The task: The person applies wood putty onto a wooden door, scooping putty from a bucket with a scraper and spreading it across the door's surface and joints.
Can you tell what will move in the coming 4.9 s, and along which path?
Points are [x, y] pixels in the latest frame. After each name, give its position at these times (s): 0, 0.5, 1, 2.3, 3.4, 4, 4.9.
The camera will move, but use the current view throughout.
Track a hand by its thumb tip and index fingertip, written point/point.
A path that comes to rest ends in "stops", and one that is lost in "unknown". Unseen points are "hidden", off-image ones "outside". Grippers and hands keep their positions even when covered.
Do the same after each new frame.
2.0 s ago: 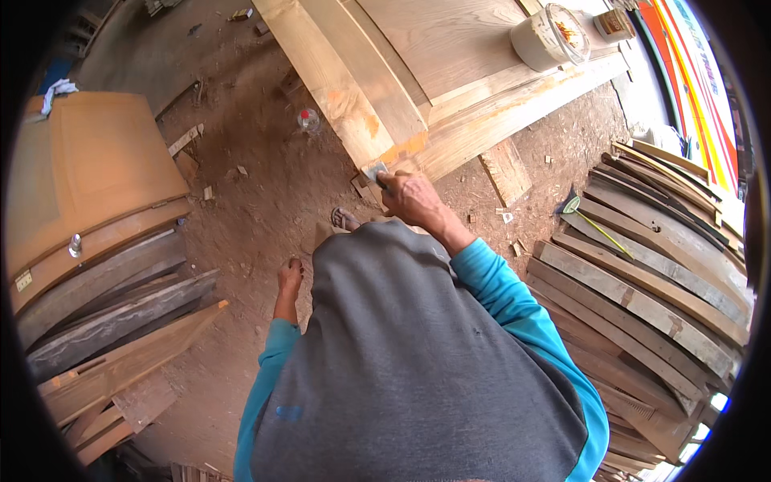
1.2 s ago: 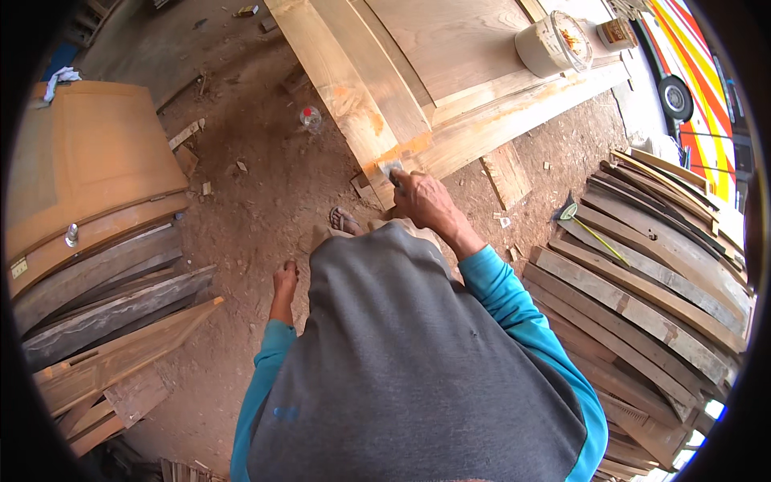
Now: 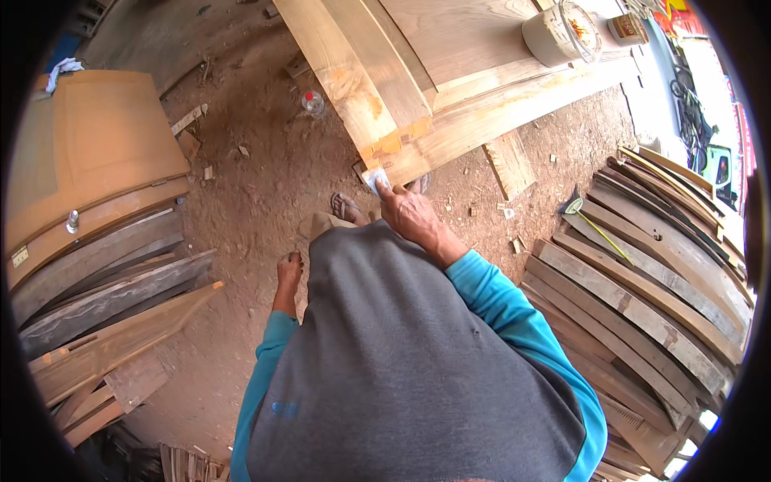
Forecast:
metal putty scraper with dark handle: [379, 184] [390, 185] [438, 121] [402, 176] [438, 156] [399, 175] [403, 176]
left hand: [297, 250]/[300, 254] [295, 239]/[297, 245] [294, 241]/[295, 246] [294, 244]/[296, 247] [298, 236]/[298, 239] [298, 237]/[300, 241] [294, 242]/[296, 246]
right hand: [387, 201]/[383, 183] [395, 203]/[393, 184] [436, 130]/[437, 130] [409, 188]/[405, 175] [441, 164]/[436, 157] [405, 189]/[403, 182] [415, 196]/[409, 173]

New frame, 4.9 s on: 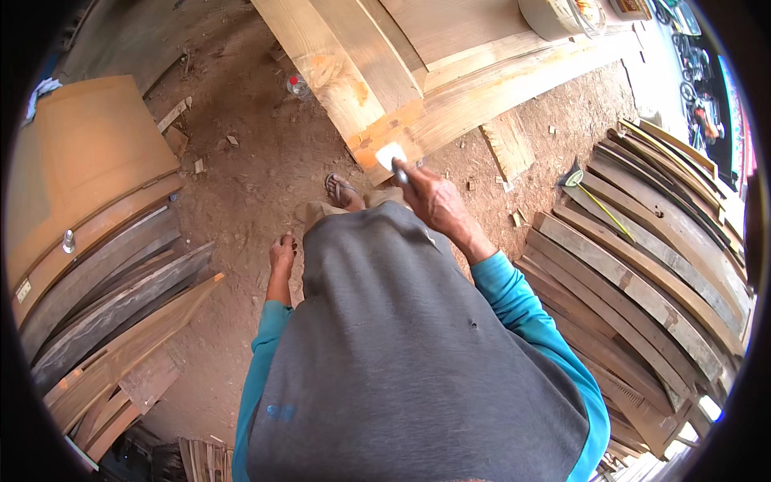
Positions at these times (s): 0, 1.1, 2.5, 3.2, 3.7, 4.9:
metal putty scraper with dark handle: [395, 164] [470, 150] [438, 97] [433, 124] [425, 138] [383, 178]
right hand: [409, 184]/[402, 161] [473, 164]/[470, 166] [452, 104]/[454, 110] [445, 137]/[440, 125] [434, 154]/[428, 136] [390, 198]/[385, 173]

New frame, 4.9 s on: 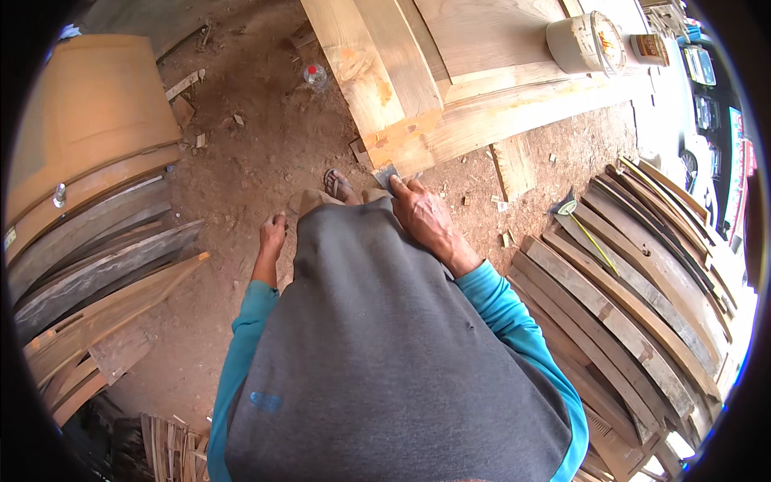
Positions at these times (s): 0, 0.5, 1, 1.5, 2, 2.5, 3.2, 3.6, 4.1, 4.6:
metal putty scraper with dark handle: [389, 181] [405, 179] [400, 106] [386, 104] [376, 97] [404, 119] [613, 34] [583, 41] [581, 40] [621, 52]
left hand: [282, 213]/[283, 217] [283, 218]/[284, 222] [327, 153]/[316, 146] [372, 143]/[350, 126] [364, 134]/[356, 121] [338, 109]/[340, 111] [311, 112]/[308, 118] [304, 119]/[301, 128] [297, 122]/[294, 133] [310, 124]/[311, 136]
right hand: [394, 201]/[392, 176] [415, 200]/[411, 183] [411, 123]/[407, 108] [399, 111]/[394, 102] [387, 111]/[381, 100] [416, 131]/[411, 125] [616, 46]/[612, 46] [589, 36]/[588, 40] [580, 36]/[587, 41] [627, 60]/[623, 61]

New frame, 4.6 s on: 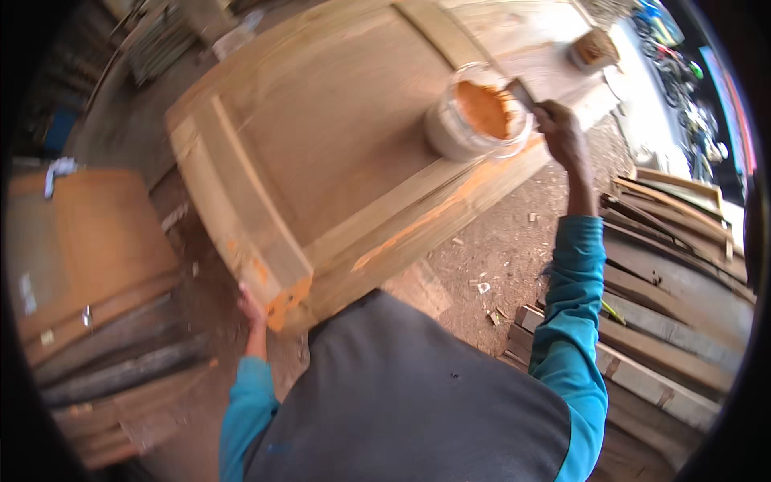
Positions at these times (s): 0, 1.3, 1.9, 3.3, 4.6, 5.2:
metal putty scraper with dark handle: [528, 100] [267, 238] [250, 244] [258, 237] [278, 270] [273, 272]
left hand: [241, 280]/[252, 282] [256, 324]/[266, 324] [259, 344]/[270, 345] [260, 345]/[266, 343] [267, 342]/[273, 340] [266, 340]/[271, 339]
right hand: [537, 110]/[537, 110] [276, 248]/[275, 238] [258, 256]/[256, 245] [263, 244]/[268, 238] [289, 286]/[282, 265] [279, 280]/[277, 267]

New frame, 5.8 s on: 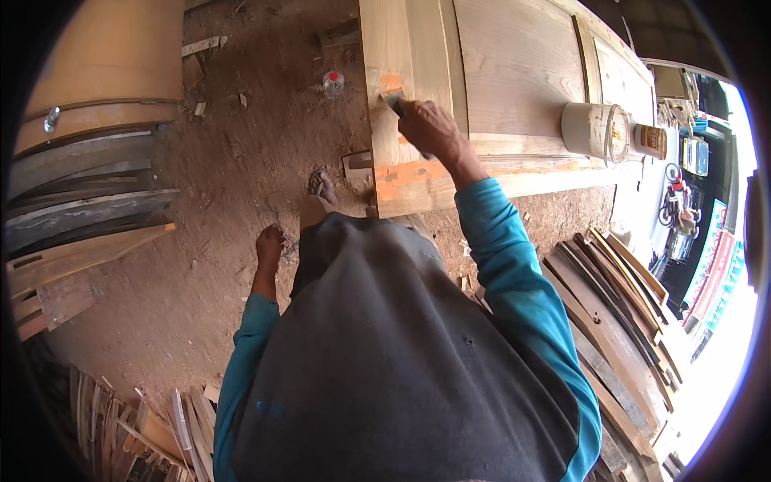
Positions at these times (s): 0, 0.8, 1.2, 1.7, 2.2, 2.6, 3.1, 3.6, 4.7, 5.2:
metal putty scraper with dark handle: [395, 102] [446, 229] [450, 238] [465, 249] [477, 162] [467, 139] [469, 131] [476, 132] [490, 131] [526, 185]
left hand: [275, 223]/[277, 224] [267, 201]/[271, 206] [281, 233]/[278, 237] [282, 244]/[277, 241] [238, 199]/[237, 203] [210, 181]/[211, 186] [248, 192]/[247, 199] [257, 199]/[256, 204] [320, 243]/[310, 229] [307, 254]/[306, 247]
right hand: [410, 121]/[406, 124] [454, 247]/[447, 247] [456, 256]/[447, 259] [466, 264]/[457, 258] [476, 180]/[476, 166] [467, 154]/[470, 141] [470, 151]/[470, 136] [478, 148]/[478, 135] [493, 147]/[491, 131] [522, 197]/[523, 184]

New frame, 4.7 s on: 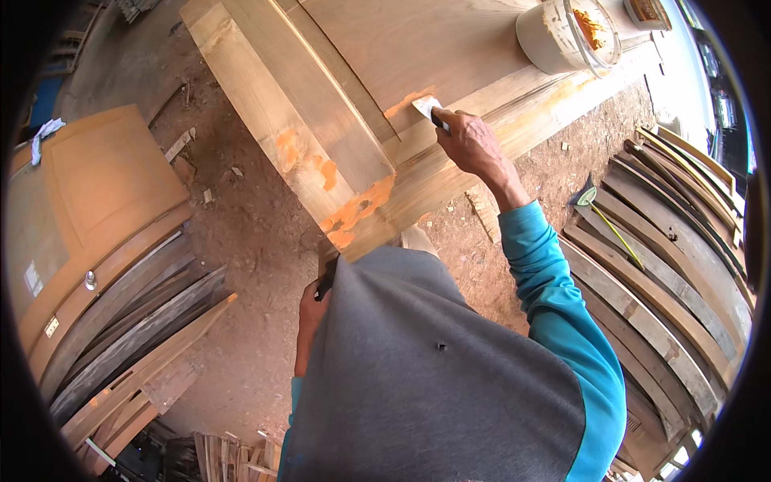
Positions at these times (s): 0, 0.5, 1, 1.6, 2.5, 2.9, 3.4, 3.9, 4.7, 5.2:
metal putty scraper with dark handle: [432, 113] [510, 150] [541, 148] [552, 160] [499, 109] [483, 109] [483, 107] [443, 133] [617, 91] [611, 77]
left hand: [330, 289]/[321, 277] [325, 300]/[324, 293] [333, 297]/[335, 293] [376, 290]/[374, 286] [349, 281]/[350, 278] [344, 285]/[346, 283] [346, 276]/[347, 273] [362, 280]/[365, 278] [274, 294]/[271, 289] [368, 218]/[360, 207]
right hand: [444, 129]/[435, 111] [509, 167]/[508, 148] [538, 161]/[548, 141] [553, 177]/[553, 162] [512, 124]/[501, 114] [490, 119]/[485, 111] [487, 117]/[484, 105] [455, 151]/[449, 130] [605, 91]/[603, 85] [608, 71]/[600, 70]

